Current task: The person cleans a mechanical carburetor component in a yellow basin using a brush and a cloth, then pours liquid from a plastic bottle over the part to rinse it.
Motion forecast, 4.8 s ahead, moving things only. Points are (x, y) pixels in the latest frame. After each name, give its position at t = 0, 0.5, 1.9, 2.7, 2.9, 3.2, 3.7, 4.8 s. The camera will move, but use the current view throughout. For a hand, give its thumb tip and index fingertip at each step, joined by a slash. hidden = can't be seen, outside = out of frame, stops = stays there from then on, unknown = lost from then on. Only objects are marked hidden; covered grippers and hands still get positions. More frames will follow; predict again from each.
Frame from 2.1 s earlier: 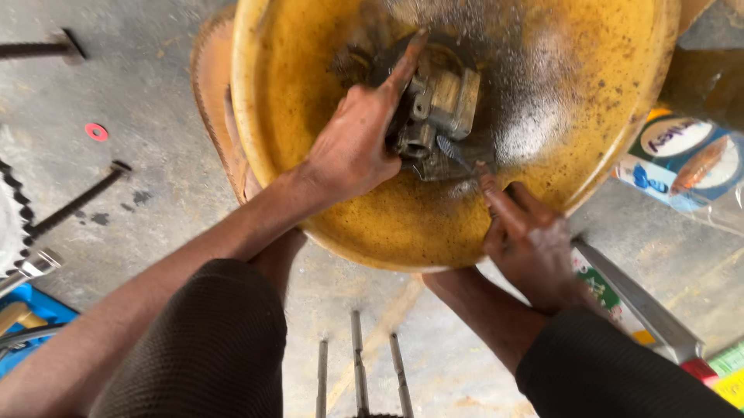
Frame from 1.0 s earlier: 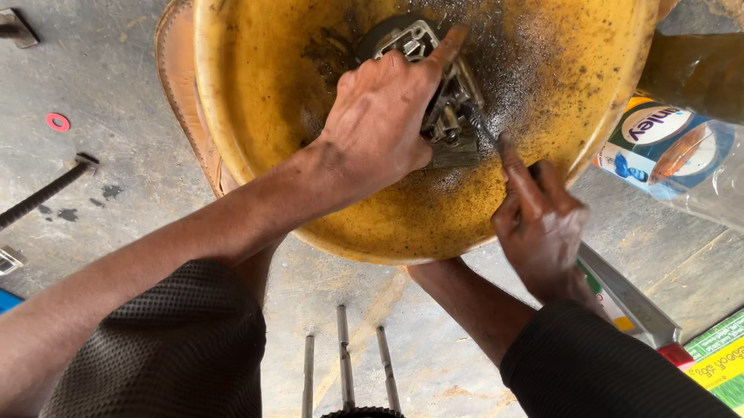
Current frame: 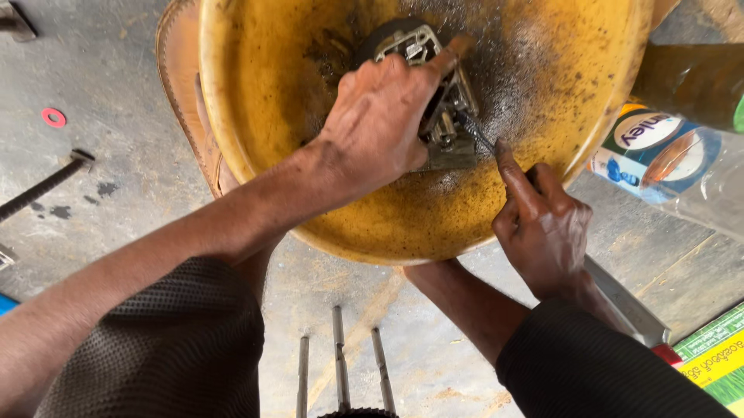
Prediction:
metal carburetor part: (437, 91) (436, 91) (436, 96) (422, 87) (420, 81) (422, 79) (419, 92) (415, 74)
blue toothbrush: (482, 137) (489, 143) (488, 160) (460, 146) (445, 125) (444, 127) (488, 127) (493, 81)
left hand: (406, 121)/(452, 28) (413, 125)/(451, 30) (400, 99)/(454, 22) (382, 119)/(402, 40) (375, 114)/(410, 32) (367, 105)/(411, 32) (396, 154)/(401, 10) (364, 119)/(430, 36)
right hand: (522, 207)/(502, 152) (524, 207)/(501, 153) (514, 196)/(497, 155) (494, 189)/(489, 147) (479, 187)/(463, 140) (475, 204)/(455, 149) (514, 174)/(502, 160) (512, 133)/(518, 106)

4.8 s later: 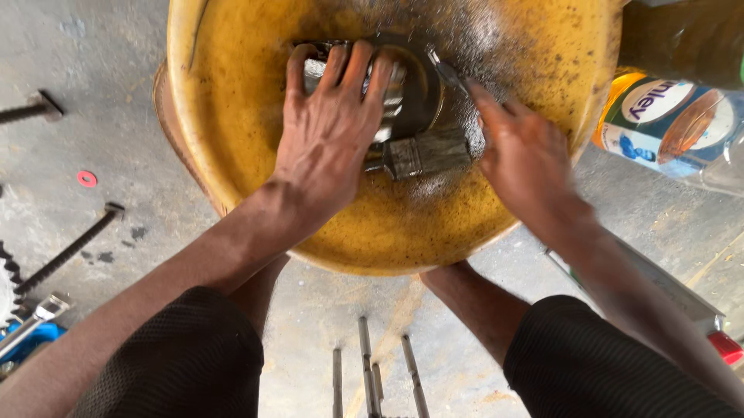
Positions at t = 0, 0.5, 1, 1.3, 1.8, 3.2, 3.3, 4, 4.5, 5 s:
metal carburetor part: (370, 91) (385, 119) (373, 111) (364, 118) (347, 115) (383, 120) (376, 120) (370, 112) (369, 104) (378, 114)
blue toothbrush: (456, 79) (471, 113) (464, 109) (422, 86) (422, 97) (433, 157) (448, 114) (436, 143) (440, 119) (441, 165)
left hand: (332, 141)/(374, 52) (347, 166)/(361, 53) (364, 173)/(340, 46) (340, 163)/(337, 40) (340, 142)/(345, 41) (360, 149)/(377, 54) (362, 152)/(378, 52) (341, 145)/(357, 39) (338, 151)/(362, 42) (354, 153)/(364, 40)
right hand: (485, 128)/(488, 99) (505, 160)/(489, 122) (523, 141)/(491, 109) (508, 99)/(467, 79) (484, 99)/(458, 87) (480, 167)/(462, 158) (483, 160)/(465, 147) (488, 169)/(468, 152) (500, 152)/(469, 116) (458, 175)/(447, 182)

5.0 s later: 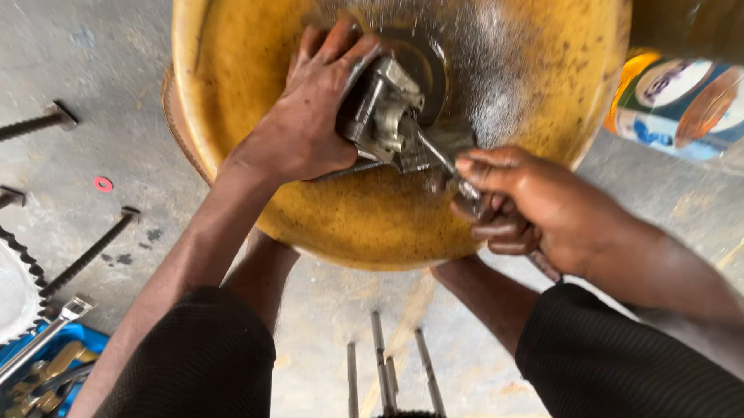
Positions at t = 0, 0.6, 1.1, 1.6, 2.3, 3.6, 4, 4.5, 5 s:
metal carburetor part: (381, 110) (376, 106) (364, 102) (369, 85) (366, 89) (350, 114) (363, 118) (359, 123) (361, 134)
blue toothbrush: (444, 160) (455, 128) (423, 134) (435, 97) (455, 119) (454, 89) (465, 103) (377, 135) (385, 150)
left hand: (358, 150)/(365, 37) (352, 139)/(356, 32) (352, 131)/(341, 29) (341, 123)/(349, 13) (341, 124)/(346, 8) (338, 163)/(336, 48) (345, 165)/(327, 59) (333, 164)/(315, 64) (347, 164)/(343, 74)
right hand: (462, 170)/(451, 177) (473, 160)/(470, 169) (446, 155)/(438, 142) (478, 151)/(461, 134) (482, 157)/(480, 163) (492, 143)/(464, 89) (494, 156)/(468, 112) (424, 182)/(395, 140) (454, 150)/(394, 156)

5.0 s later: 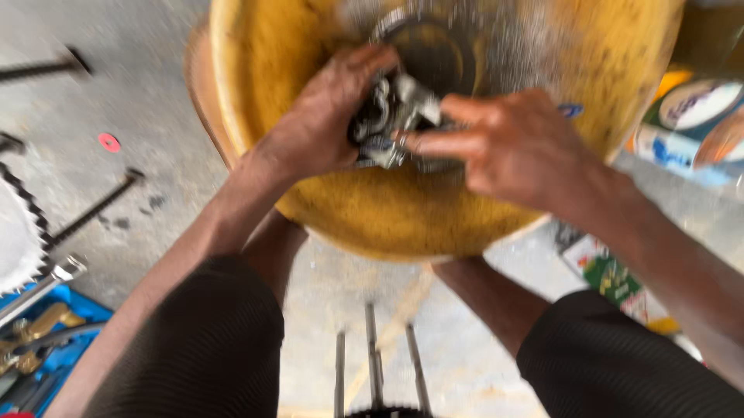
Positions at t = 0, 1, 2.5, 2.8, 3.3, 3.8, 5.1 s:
metal carburetor part: (393, 116) (389, 116) (399, 115) (398, 114) (394, 87) (388, 80) (392, 125)
blue toothbrush: (418, 135) (404, 143) (469, 166) (448, 162) (470, 113) (455, 90) (405, 94)
left hand: (374, 146)/(384, 50) (377, 144)/(378, 44) (364, 130)/(360, 33) (359, 146)/(358, 44) (367, 138)/(350, 23) (373, 131)/(353, 16) (348, 133)/(375, 32)
right hand: (490, 142)/(427, 142) (473, 140)/(426, 132) (477, 197)/(468, 164) (465, 187)/(454, 167) (484, 146)/(473, 112) (483, 134)/(472, 99) (457, 152)/(429, 111)

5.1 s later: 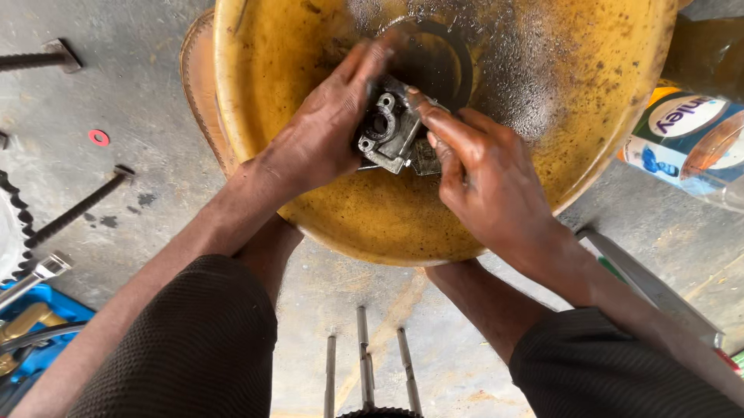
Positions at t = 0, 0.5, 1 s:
blue toothbrush: (407, 100) (392, 83) (382, 81)
left hand: (347, 137)/(379, 38) (356, 144)/(386, 26) (359, 135)/(382, 21)
right hand: (457, 158)/(430, 118) (455, 139)/(410, 89) (454, 141)/(405, 86)

